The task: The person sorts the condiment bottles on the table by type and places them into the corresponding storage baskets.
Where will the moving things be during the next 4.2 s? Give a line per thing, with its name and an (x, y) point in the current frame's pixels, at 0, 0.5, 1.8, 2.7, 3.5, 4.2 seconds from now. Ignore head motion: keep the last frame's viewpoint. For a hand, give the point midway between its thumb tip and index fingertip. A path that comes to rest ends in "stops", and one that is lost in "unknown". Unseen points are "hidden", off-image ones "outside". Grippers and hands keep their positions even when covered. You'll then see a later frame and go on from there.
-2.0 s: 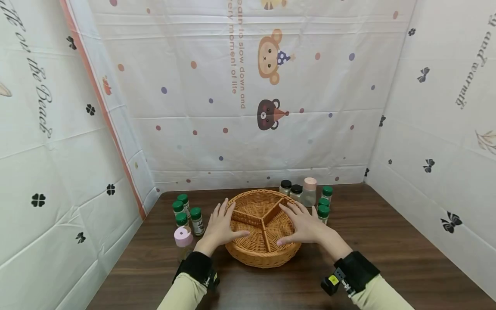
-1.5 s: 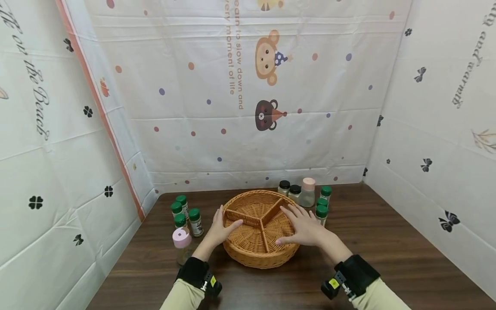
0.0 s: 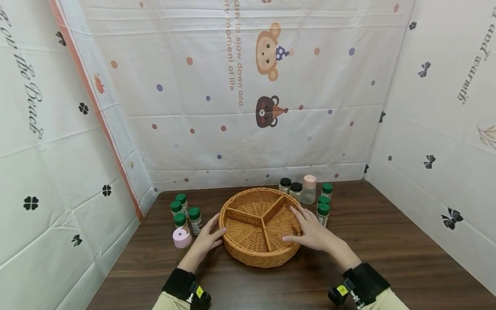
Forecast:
right hand: (290, 223) (291, 225) (298, 227) (313, 219) (330, 226) (330, 229)

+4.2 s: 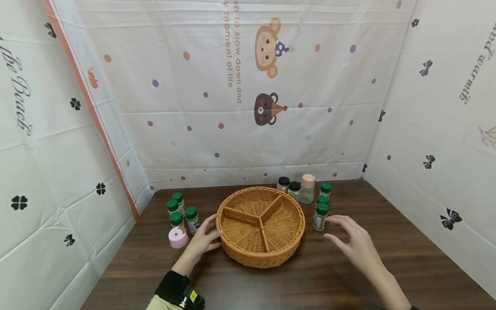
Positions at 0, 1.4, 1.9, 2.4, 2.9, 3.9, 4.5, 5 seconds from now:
right hand: (329, 230) (337, 227) (340, 221) (339, 217) (338, 217) (344, 214) (342, 210) (341, 205)

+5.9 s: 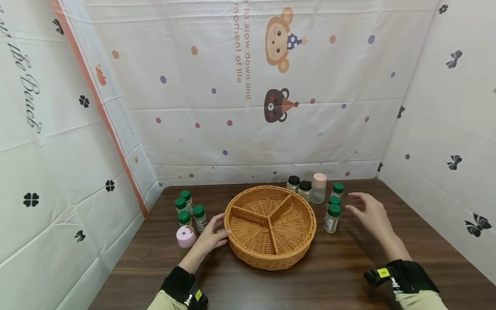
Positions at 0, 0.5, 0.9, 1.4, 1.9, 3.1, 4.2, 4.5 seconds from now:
green-capped spice bottle: (337, 192) (337, 192) (337, 192) (337, 192) (336, 192) (344, 194) (334, 181) (324, 177)
right hand: (353, 202) (352, 197) (351, 190) (348, 186) (341, 188) (347, 187) (338, 173) (327, 169)

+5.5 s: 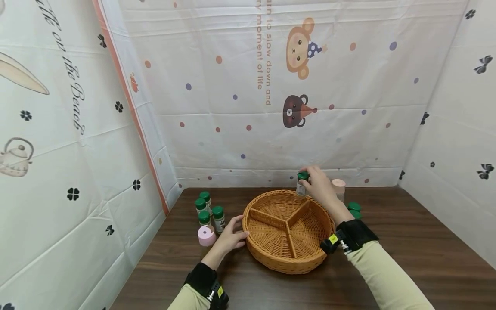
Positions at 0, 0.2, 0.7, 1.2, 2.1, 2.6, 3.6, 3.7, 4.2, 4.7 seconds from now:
green-capped spice bottle: (302, 183) (295, 186) (280, 195) (268, 199) (261, 202) stops
right hand: (302, 177) (294, 180) (279, 189) (266, 194) (260, 197) (265, 196) (279, 202) (281, 202) (289, 205) (297, 206)

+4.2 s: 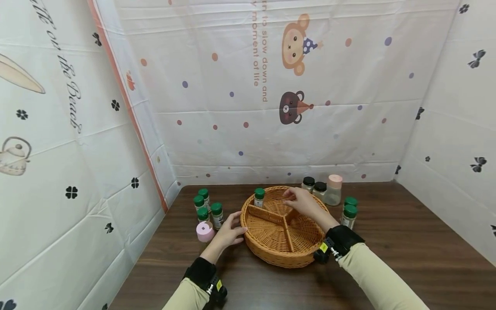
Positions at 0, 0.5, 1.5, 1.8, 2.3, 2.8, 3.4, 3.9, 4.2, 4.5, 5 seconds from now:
green-capped spice bottle: (348, 218) (348, 218) (348, 218) (348, 218) (348, 218) (348, 218) (348, 218) (347, 220) (346, 219) (344, 215) (339, 207)
right hand: (286, 201) (294, 202) (323, 200) (333, 199) (351, 194) (358, 199) (353, 207) (351, 211) (349, 208) (348, 205) (342, 197)

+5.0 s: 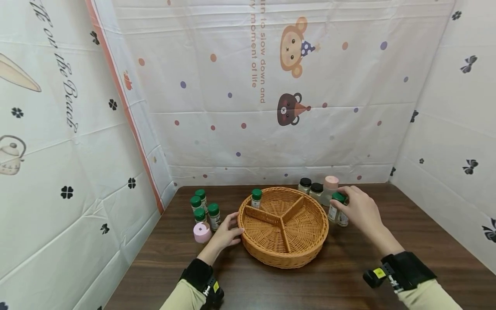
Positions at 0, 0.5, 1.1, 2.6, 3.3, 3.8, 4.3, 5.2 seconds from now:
green-capped spice bottle: (336, 208) (324, 194) (306, 187) (293, 194) stops
right hand: (338, 198) (326, 186) (309, 179) (295, 188) (299, 188) (313, 186) (326, 186) (353, 189)

